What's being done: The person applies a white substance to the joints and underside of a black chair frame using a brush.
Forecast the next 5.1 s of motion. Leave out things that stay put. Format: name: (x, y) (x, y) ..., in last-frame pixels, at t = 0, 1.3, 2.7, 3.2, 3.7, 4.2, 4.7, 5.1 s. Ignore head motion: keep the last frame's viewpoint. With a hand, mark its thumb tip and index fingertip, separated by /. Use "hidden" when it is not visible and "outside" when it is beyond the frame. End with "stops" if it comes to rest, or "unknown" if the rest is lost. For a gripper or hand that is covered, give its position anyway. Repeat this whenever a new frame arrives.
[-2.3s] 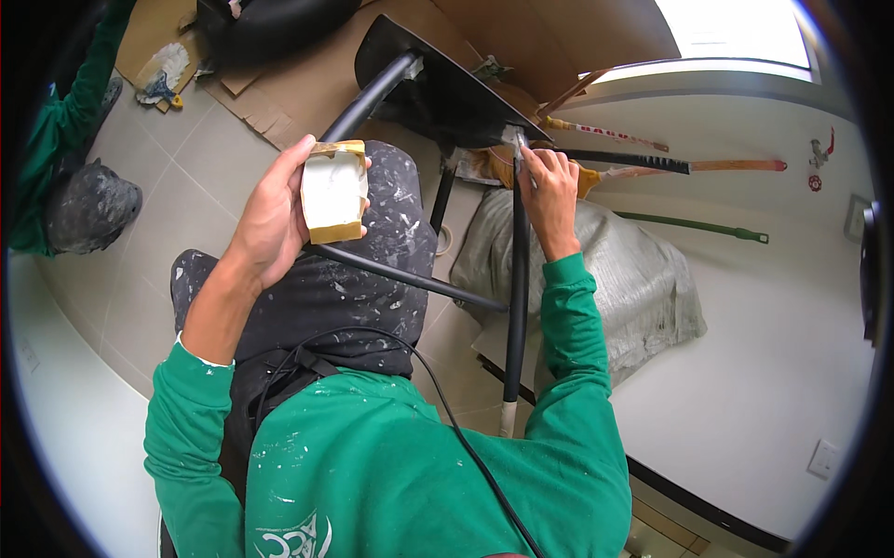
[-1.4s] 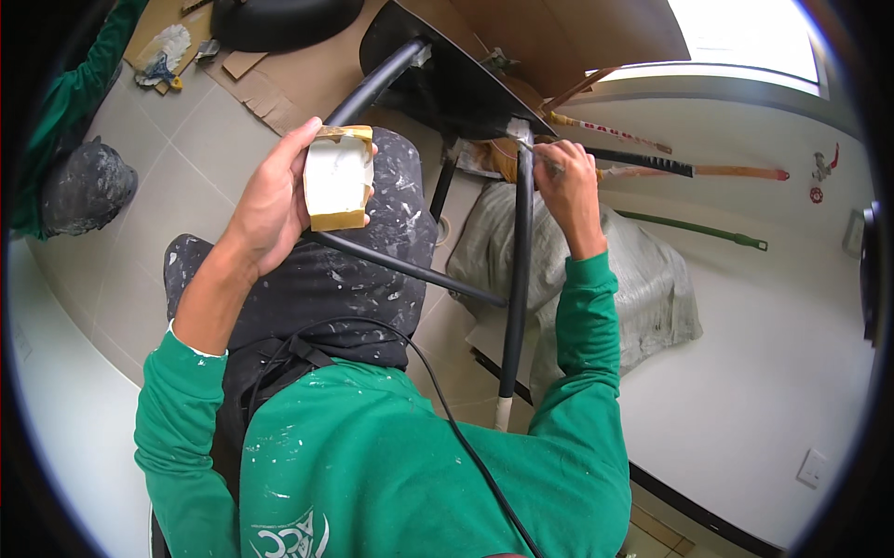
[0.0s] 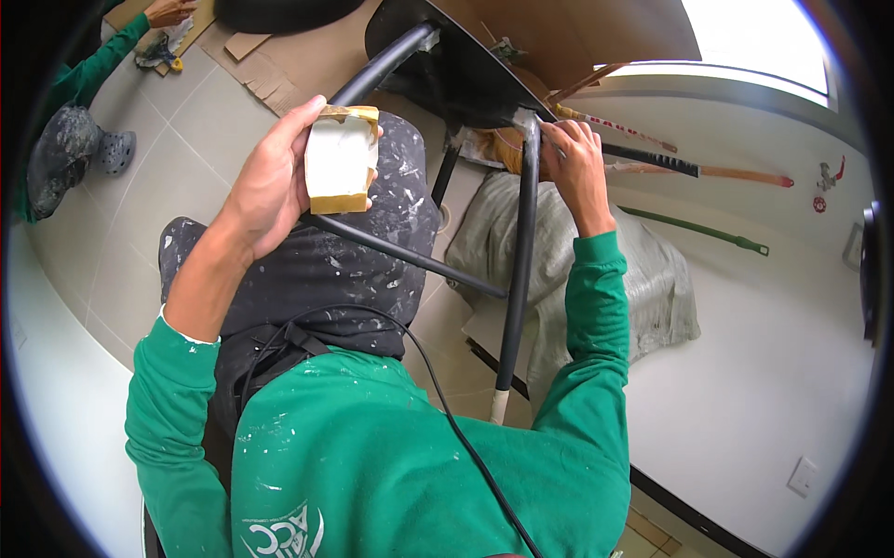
thin paintbrush: (550, 144) (449, 192) (562, 150) (543, 141) (542, 139) (538, 142) (539, 140) (535, 134)
right hand: (547, 145)/(545, 128) (452, 209)/(438, 182) (559, 157)/(558, 137) (540, 145)/(537, 129) (539, 142)/(537, 127) (537, 149)/(535, 135) (539, 145)/(537, 130) (534, 139)/(532, 124)

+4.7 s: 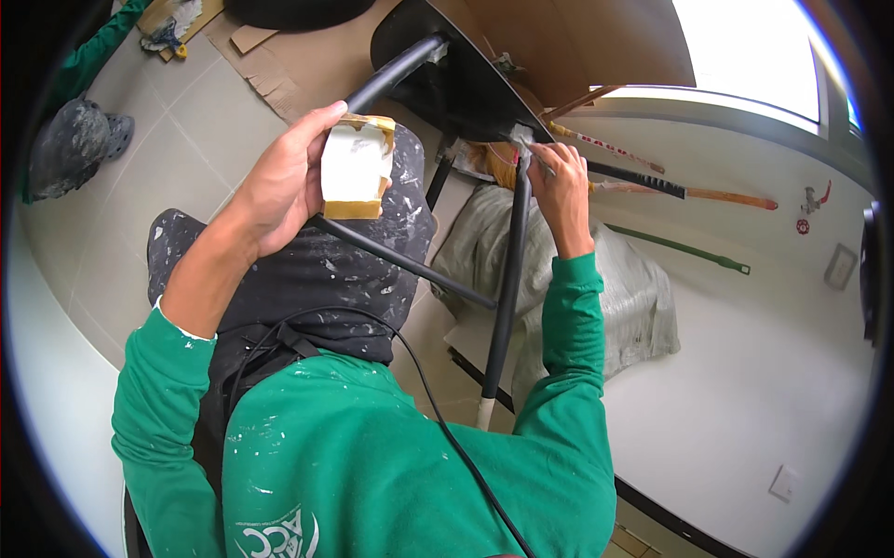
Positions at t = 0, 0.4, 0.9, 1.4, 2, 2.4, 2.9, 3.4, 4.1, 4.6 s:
small yellow carton of white paste: (356, 167) (355, 167) (354, 167) (357, 166) (356, 168) (354, 168) (354, 166) (356, 168) (375, 179) (379, 184)
thin paintbrush: (535, 156) (532, 150) (536, 152) (535, 155) (543, 158) (543, 158) (540, 150) (547, 165) (516, 222) (498, 225)
left hand: (338, 103)/(382, 127) (339, 103)/(383, 128) (337, 103)/(385, 127) (339, 101)/(385, 127) (338, 104)/(383, 128) (334, 104)/(379, 128) (338, 101)/(384, 127) (340, 104)/(384, 129) (360, 115)/(403, 142) (363, 119)/(405, 146)
right hand: (535, 161)/(533, 147) (530, 155)/(529, 140) (531, 159)/(531, 143) (530, 157)/(529, 145) (538, 159)/(536, 146) (536, 162)/(534, 149) (538, 155)/(538, 140) (541, 168)/(540, 153) (534, 232)/(526, 213) (509, 236)/(495, 214)

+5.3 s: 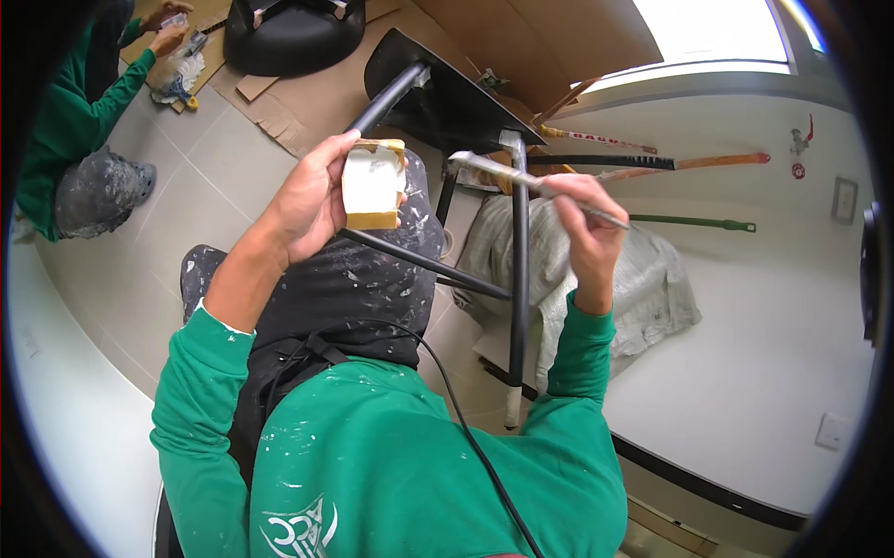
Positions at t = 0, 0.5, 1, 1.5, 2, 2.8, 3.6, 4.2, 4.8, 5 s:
thin paintbrush: (538, 186) (533, 151) (505, 116) (480, 121) (469, 122) (477, 111) (478, 130) (488, 119) (489, 127) (489, 126)
right hand: (550, 203)/(544, 182) (534, 154)/(531, 145) (503, 127)/(507, 122) (486, 132)/(491, 120) (478, 134)/(483, 122) (485, 124)/(490, 112) (485, 137)/(489, 127) (484, 129)/(500, 122) (487, 134)/(503, 130) (486, 135)/(501, 131)

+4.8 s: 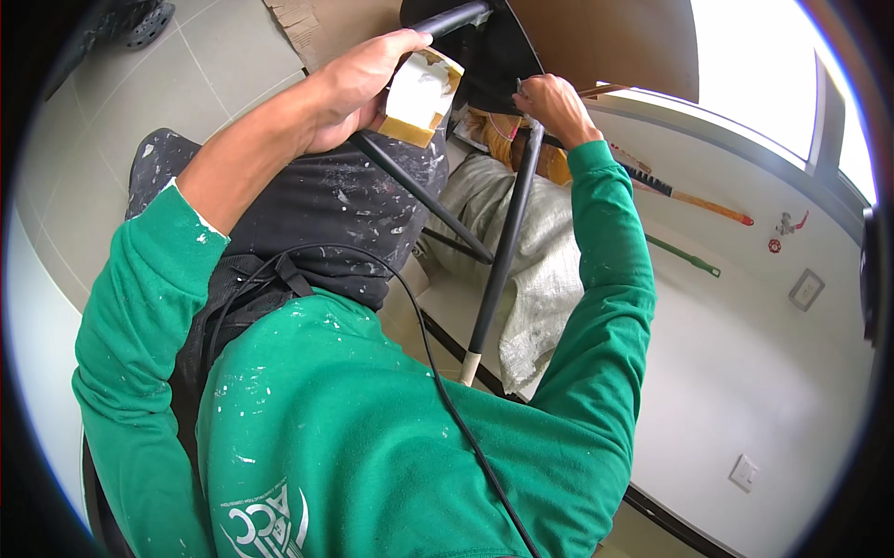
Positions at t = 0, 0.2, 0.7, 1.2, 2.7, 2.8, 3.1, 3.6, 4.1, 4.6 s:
small yellow carton of white paste: (420, 95) (418, 94) (421, 95) (417, 94) (409, 85) (411, 83) (415, 83) (396, 47) (388, 42) (428, 23)
thin paintbrush: (521, 91) (522, 90) (533, 93) (523, 98) (526, 132) (526, 133) (535, 148) (547, 204) (402, 271) (399, 139)
left hand: (433, 37)/(449, 71) (430, 37)/(446, 72) (429, 36)/(447, 71) (433, 35)/(448, 73) (411, 23)/(442, 59) (412, 22)/(445, 59) (419, 23)/(453, 59) outside/(426, 23) outside/(418, 17) outside/(452, 14)
right hand: (517, 96)/(533, 98) (516, 97)/(531, 99) (526, 97)/(543, 99) (521, 103)/(536, 105) (524, 136)/(521, 120) (524, 138)/(521, 121) (535, 158)/(538, 139) (560, 238)/(558, 212) (410, 290)/(408, 276) (413, 165)/(406, 148)

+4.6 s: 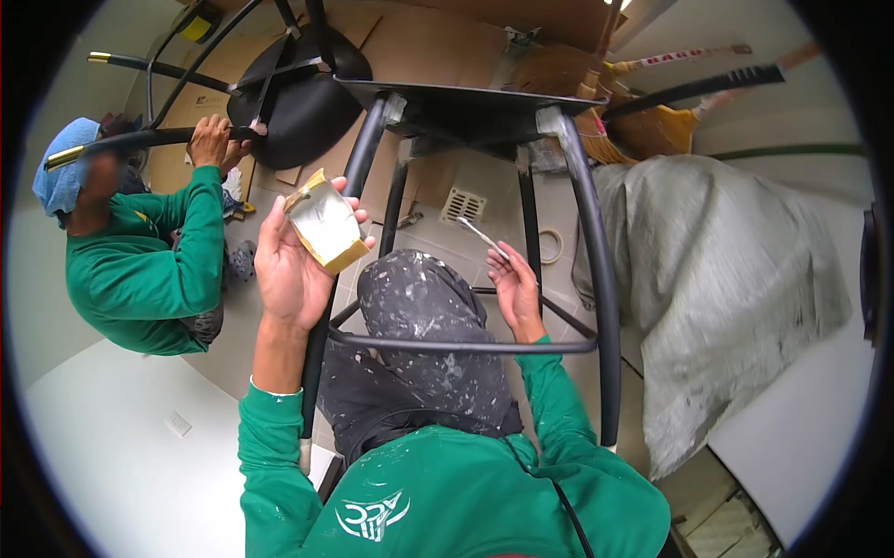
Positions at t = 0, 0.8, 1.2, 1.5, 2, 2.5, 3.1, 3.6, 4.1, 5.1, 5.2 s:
small yellow carton of white paste: (326, 222) (354, 227) (356, 224) (360, 228) (347, 237) (348, 238) (349, 241) (349, 241) (346, 249) (350, 236) (326, 231)
thin paintbrush: (485, 240) (446, 210) (433, 219) (435, 215) (426, 201) (421, 198) (421, 199) (424, 206) (421, 201) (462, 218) (485, 234)
left hand: (277, 200)/(340, 180) (307, 192)/(372, 190) (311, 193)/(378, 187) (314, 193)/(380, 191) (294, 204)/(365, 195) (291, 204)/(367, 196) (290, 207)/(367, 198) (290, 205)/(366, 196) (277, 209)/(363, 197) (290, 205)/(367, 192) (270, 202)/(344, 180)
right hand: (513, 256)/(499, 241) (451, 216)/(442, 203) (440, 235)/(433, 212) (443, 233)/(435, 209) (438, 227)/(428, 204) (436, 227)/(427, 203) (438, 228)/(428, 206) (431, 228)/(426, 205) (428, 228)/(422, 205) (461, 230)/(462, 210) (481, 239)/(483, 224)

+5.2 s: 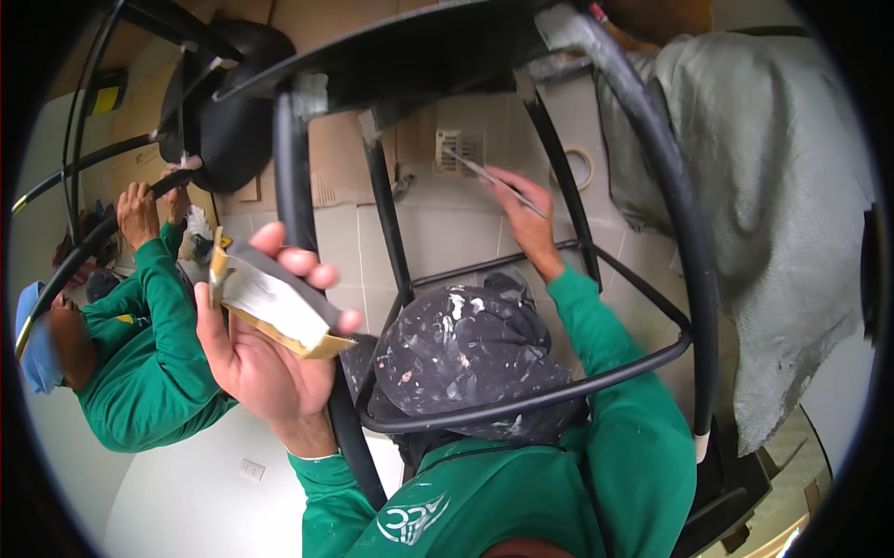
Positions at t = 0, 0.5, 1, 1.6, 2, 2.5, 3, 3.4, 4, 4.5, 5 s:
small yellow carton of white paste: (277, 299) (317, 250) (346, 228) (348, 234) (347, 232) (333, 206) (351, 204) stops
thin paintbrush: (496, 181) (458, 197) (361, 218) (376, 208) (379, 205) (375, 162) (384, 144) (385, 144) (388, 142) (393, 153) (392, 159)
left hand: (191, 297)/(265, 217) (279, 251)/(307, 221) (310, 232)/(338, 204) (310, 234)/(343, 208) (311, 231)/(341, 206) (303, 207)/(326, 180) (323, 206)/(345, 181) stops
right hand: (493, 188)/(489, 169) (455, 197)/(446, 190) (360, 221)/(352, 214) (374, 214)/(365, 208) (390, 208)/(377, 199) (392, 169)/(379, 155) (389, 145)/(366, 138) (386, 144)/(364, 137) (385, 143)/(366, 136) (393, 152)/(373, 147) (396, 160)/(377, 153)

